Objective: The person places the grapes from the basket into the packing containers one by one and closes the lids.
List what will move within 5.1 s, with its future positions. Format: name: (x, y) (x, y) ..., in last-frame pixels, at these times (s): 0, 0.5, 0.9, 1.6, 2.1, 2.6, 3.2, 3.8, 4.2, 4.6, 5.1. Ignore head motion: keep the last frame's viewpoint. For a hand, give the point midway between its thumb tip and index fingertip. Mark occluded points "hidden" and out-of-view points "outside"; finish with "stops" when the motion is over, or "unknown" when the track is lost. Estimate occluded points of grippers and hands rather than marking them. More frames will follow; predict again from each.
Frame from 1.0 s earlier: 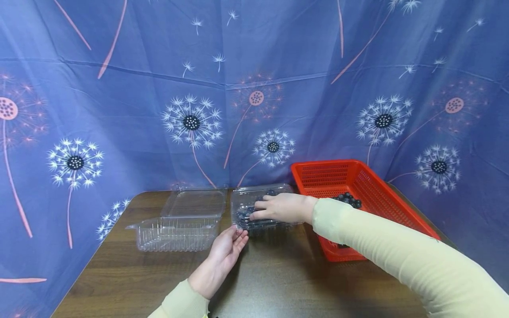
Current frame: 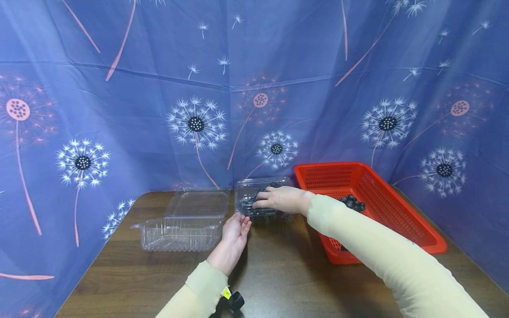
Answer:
open clear plastic clamshell container: (186, 224) (186, 224) (186, 224) (186, 224) (186, 224) (186, 224) (186, 224) (186, 230) (184, 234) (185, 236) (189, 241)
left hand: (242, 214) (244, 208) (244, 206) (242, 205) (229, 193) (194, 188) (156, 192) (123, 209) unknown
right hand: (268, 206) (266, 201) (265, 198) (263, 195) (250, 200) (236, 208) (217, 232) (214, 246) (217, 252) (220, 255) (225, 263)

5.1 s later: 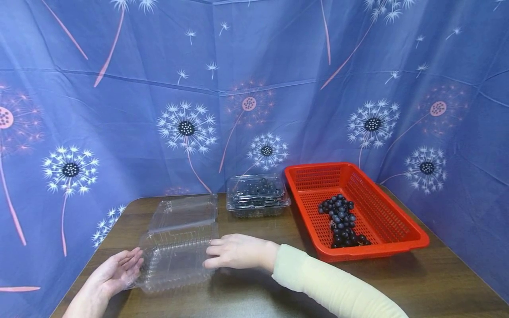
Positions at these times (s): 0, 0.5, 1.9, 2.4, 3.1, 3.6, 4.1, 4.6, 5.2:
open clear plastic clamshell container: (180, 244) (180, 247) (186, 245) (194, 242) (209, 238) (224, 236) (235, 235) (241, 235) (250, 237)
left hand: (137, 254) (143, 251) (146, 249) (155, 246) (172, 242) (188, 242) (201, 242) (208, 245) (217, 248)
right hand: (216, 264) (221, 272) (230, 274) (237, 279) (253, 283) (267, 282) (279, 286) (286, 290) (298, 290)

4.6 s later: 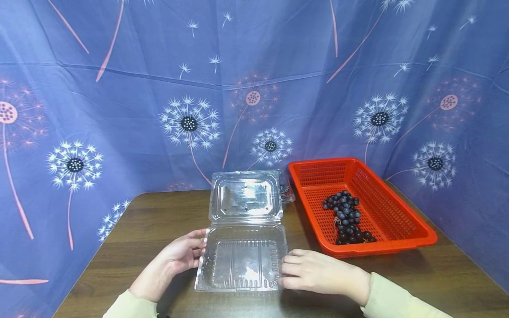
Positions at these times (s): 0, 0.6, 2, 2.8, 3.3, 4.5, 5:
open clear plastic clamshell container: (245, 232) (254, 234) (262, 236) stops
left hand: (212, 241) (221, 244) (229, 248) stops
right hand: (290, 287) (302, 288) (310, 292) (319, 258) (327, 207) (339, 198) (334, 202)

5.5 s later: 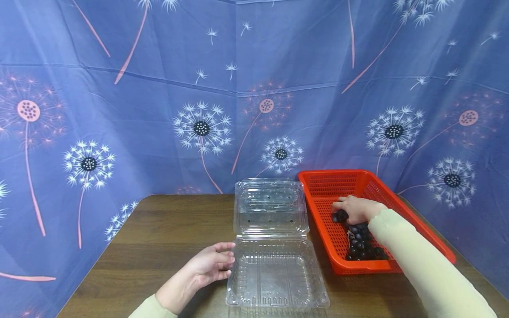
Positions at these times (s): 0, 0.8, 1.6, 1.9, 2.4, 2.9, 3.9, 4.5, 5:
bunch of dark grapes: (352, 220) (352, 223) (353, 223) (354, 218) (354, 212) (353, 210) (339, 208) (326, 211) (314, 223)
right hand: (346, 220) (346, 223) (344, 213) (345, 208) (347, 199) (346, 196) (328, 189) (315, 188) (300, 196)

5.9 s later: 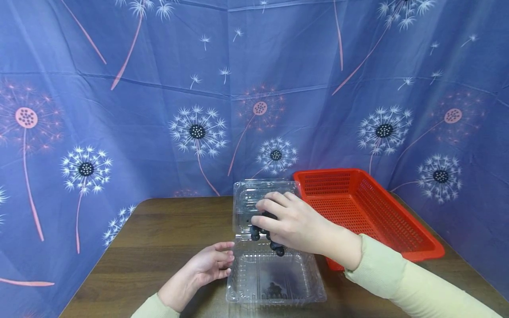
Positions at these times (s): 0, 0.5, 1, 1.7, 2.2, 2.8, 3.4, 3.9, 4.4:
bunch of dark grapes: (268, 237) (260, 251) (274, 263) (284, 275) (283, 277) (277, 276) (275, 275) (274, 273) (276, 264)
right hand: (266, 223) (259, 240) (273, 255) (282, 267) (277, 267) (265, 266) stops

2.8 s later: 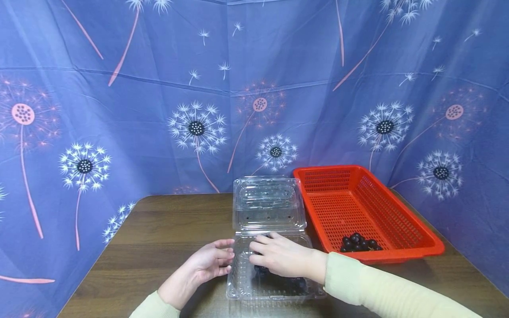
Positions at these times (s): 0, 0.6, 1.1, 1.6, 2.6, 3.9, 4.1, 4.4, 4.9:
bunch of dark grapes: (278, 274) (275, 272) (274, 271) (276, 261) stops
right hand: (265, 264) (263, 265) (262, 263) (262, 264) (282, 241) (337, 232) (340, 235) (344, 239) (348, 244)

